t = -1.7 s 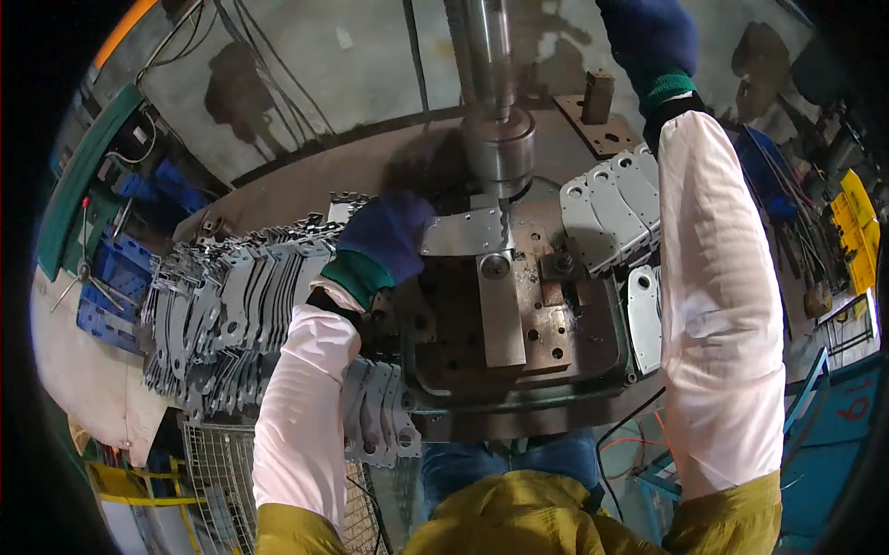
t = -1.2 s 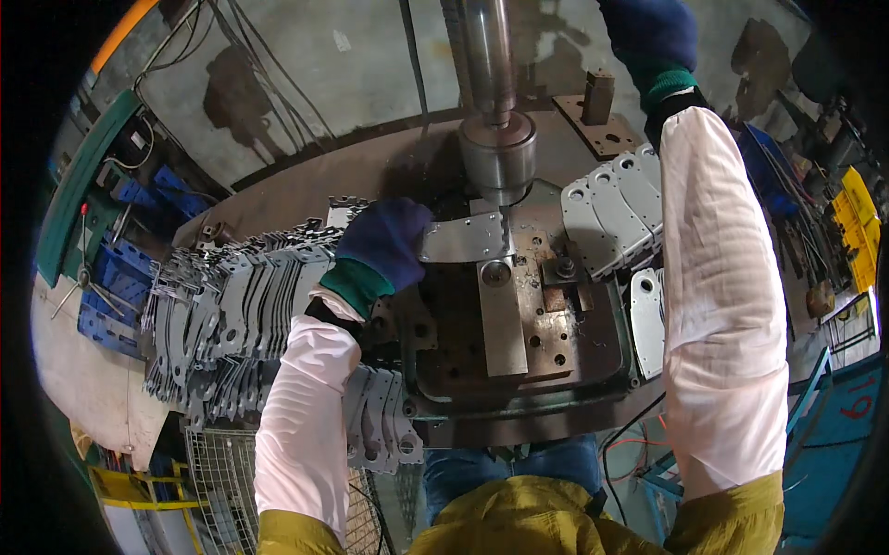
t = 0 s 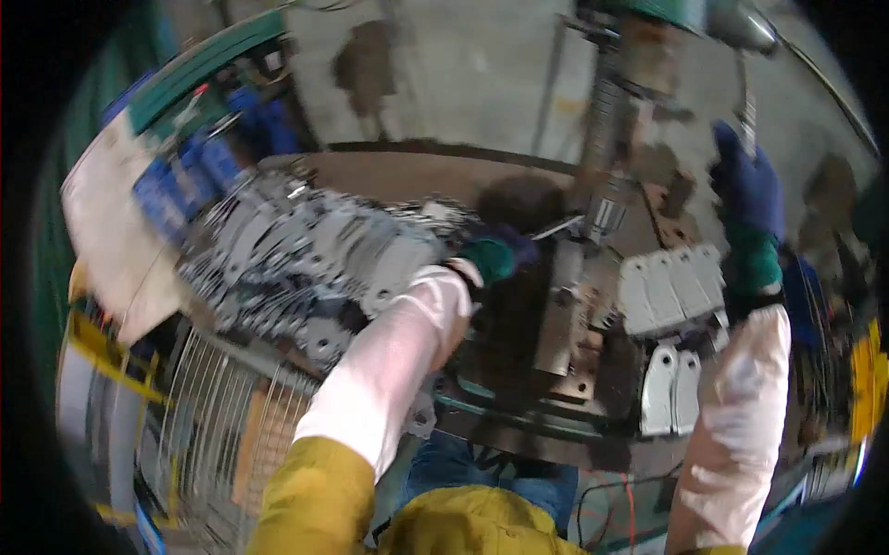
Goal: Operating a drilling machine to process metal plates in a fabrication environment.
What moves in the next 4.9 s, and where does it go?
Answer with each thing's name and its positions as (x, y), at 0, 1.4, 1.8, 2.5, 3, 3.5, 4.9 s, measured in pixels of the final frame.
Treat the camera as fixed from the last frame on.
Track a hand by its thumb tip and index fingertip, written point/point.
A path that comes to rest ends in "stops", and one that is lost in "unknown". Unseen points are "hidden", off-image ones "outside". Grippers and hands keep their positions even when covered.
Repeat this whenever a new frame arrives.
drill press feed lever with wrapped grip: (747, 139) (750, 131) (747, 165) (736, 169) (736, 169) (736, 169) (737, 119)
curved gray metal plate: (549, 230) (237, 252) (274, 242) stops
curved gray metal plate: (686, 391) (686, 391) (686, 391) (682, 387) (696, 419) (585, 376) (542, 337)
left hand: (523, 257)/(519, 252) (253, 237)/(262, 247) (286, 276)/(264, 280) (247, 287)/(257, 254) (450, 411)/(473, 389) (577, 461)/(598, 434) (534, 360)/(538, 366)
right hand: (722, 126)/(722, 149) (732, 136)/(722, 146) (730, 222)/(739, 197) (663, 412)/(695, 385) (693, 430)/(706, 417) (596, 429)/(618, 385) (708, 112)/(709, 129)

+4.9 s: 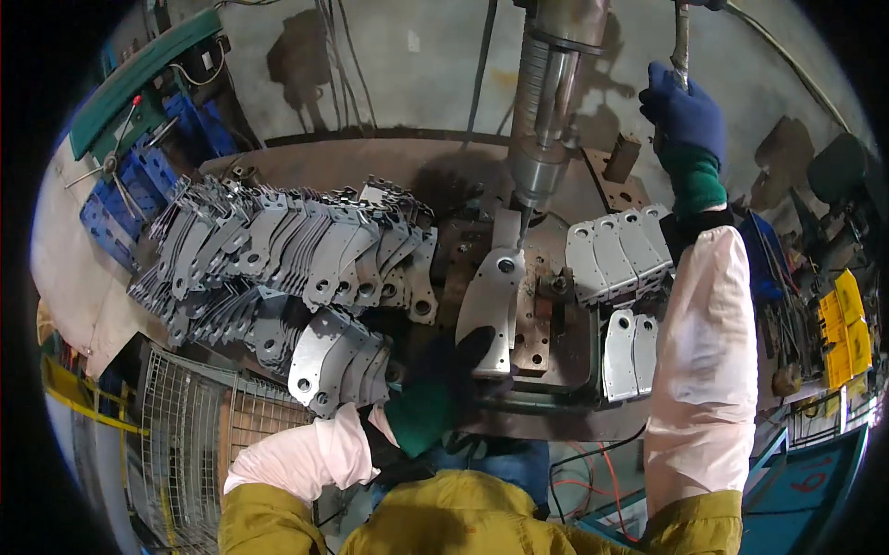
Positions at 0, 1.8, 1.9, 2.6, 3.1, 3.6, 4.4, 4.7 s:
curved gray metal plate: (488, 311) (480, 301) (480, 304) (499, 292) (495, 267) stops
left hand: (481, 335)/(489, 341) (477, 334)/(485, 326) (471, 328)/(487, 329) (467, 292)/(469, 291) (446, 300)/(478, 262) (464, 277)/(465, 274) (459, 285)/(468, 268) (463, 271)/(474, 261)
right hand: (649, 70)/(651, 88) (654, 47)/(660, 67) (652, 53)/(661, 74) (657, 83)/(664, 106) (653, 73)/(661, 96) (653, 53)/(656, 71) (661, 44)/(657, 70) (658, 48)/(662, 69)

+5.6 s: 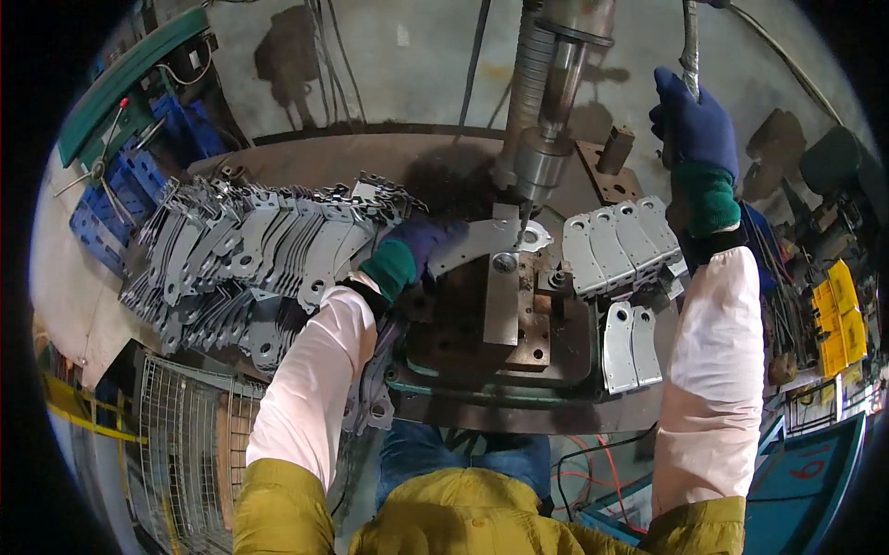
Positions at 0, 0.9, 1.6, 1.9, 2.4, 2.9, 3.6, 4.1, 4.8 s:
drill press feed lever with wrapped grip: (689, 86) (685, 62) (690, 57) (696, 58) hidden hidden (679, 104) stops
curved gray metal plate: (486, 237) (491, 243) (493, 243) (500, 242) (493, 237) (503, 226) (461, 288) (503, 309) (489, 263)
left hand: (448, 240)/(453, 234) (463, 251)/(469, 232) (449, 251)/(471, 230) (456, 254)/(470, 234) (470, 255)/(479, 235) (485, 233)/(490, 215) (445, 298)/(452, 290) (514, 377)/(519, 334) (459, 280)/(465, 245)
right hand: (654, 75)/(661, 98) (661, 73)/(662, 53) stops

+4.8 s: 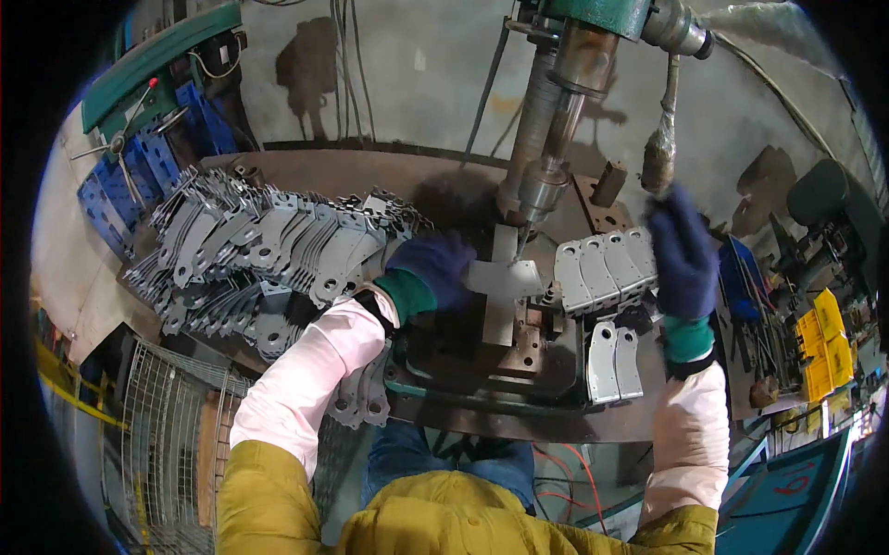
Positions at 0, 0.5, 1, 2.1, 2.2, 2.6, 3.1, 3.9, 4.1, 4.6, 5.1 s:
drill press feed lever with wrapped grip: (663, 143) (668, 120) (666, 104) (672, 109) (668, 100) (669, 106) (676, 111) hidden hidden hidden (666, 108)
curved gray metal plate: (486, 277) (493, 278) (493, 277) (496, 283) (487, 278) (489, 275) (471, 272) stops
left hand: (458, 292)/(465, 260) (461, 291)/(470, 261) (463, 296)/(468, 265) (455, 298)/(462, 270) (451, 296)/(458, 267) (456, 287)/(463, 265) (439, 283)/(451, 259) (431, 293)/(442, 262) stops
right hand: (654, 224)/(670, 191) (646, 103)/(639, 115) (644, 96)/(645, 117) (655, 81)/(646, 101) (650, 77)/(644, 99) (635, 104)/(643, 115) (648, 105)/(646, 132) (651, 86)/(651, 103) (650, 84)/(648, 101) (648, 82)/(650, 98) (639, 87)/(647, 98)

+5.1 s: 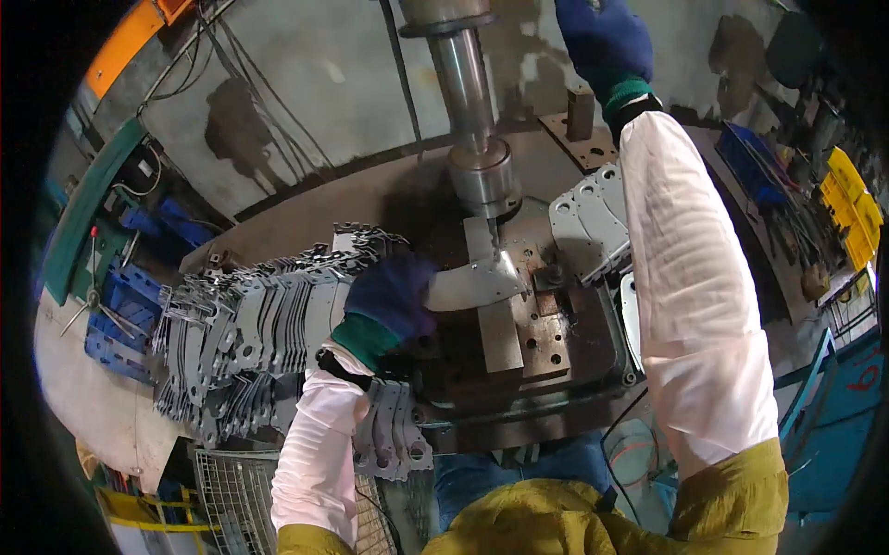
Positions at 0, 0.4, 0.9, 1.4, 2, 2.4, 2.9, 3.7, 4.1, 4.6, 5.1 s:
drill press feed lever with wrapped grip: (594, 6) (596, 10) (604, 10) (588, 7) hidden hidden hidden (612, 15) (595, 10) hidden hidden
curved gray metal plate: (454, 289) (453, 285) (449, 259) (451, 259) (454, 258) (452, 259) (451, 260) (437, 256) (435, 255) (441, 257) (444, 257)
left hand: (426, 323)/(423, 284) (430, 307)/(425, 276) (430, 283)/(427, 247) (428, 283)/(426, 255) (430, 286)/(429, 253) (432, 286)/(427, 255) (429, 288)/(428, 250) (413, 277)/(420, 242) stops
right hand: outside/(568, 5) (565, 7)/(579, 35) (568, 16)/(583, 47) (554, 2)/(575, 20) outside/(575, 9) outside/(573, 5) outside/(567, 4) (571, 20)/(596, 63) (559, 13)/(581, 37) outside/(573, 12) outside/(570, 7)

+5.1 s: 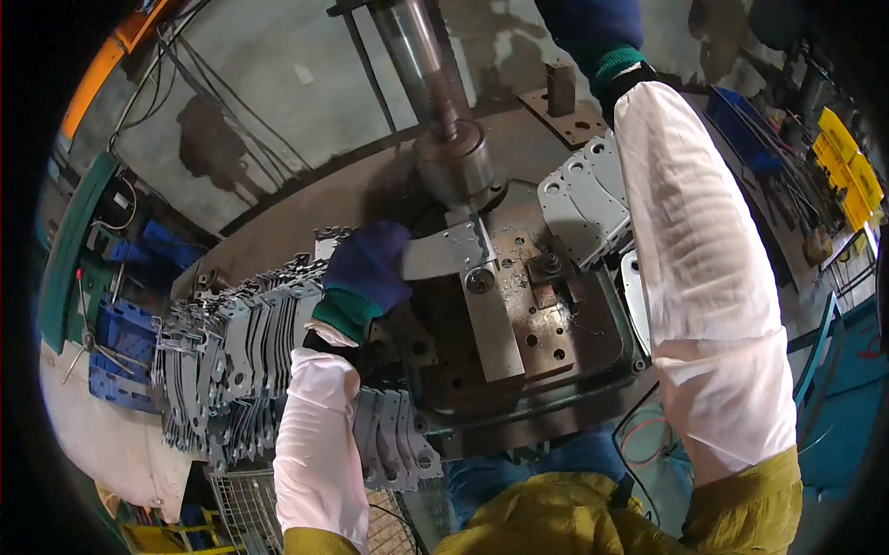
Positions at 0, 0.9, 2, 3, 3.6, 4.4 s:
drill press feed lever with wrapped grip: hidden hidden outside (602, 10) stops
curved gray metal plate: (428, 257) (427, 256) (240, 331) (199, 376) (195, 399) (195, 399)
left hand: (399, 283)/(403, 246) (404, 281)/(403, 251) (277, 347)/(292, 334) (199, 357)/(209, 368) (356, 406)/(379, 408) (505, 486)/(508, 463)
right hand: outside outside outside/(578, 13) (644, 174)/(649, 122) (626, 336)/(656, 288) (640, 335)/(667, 272)

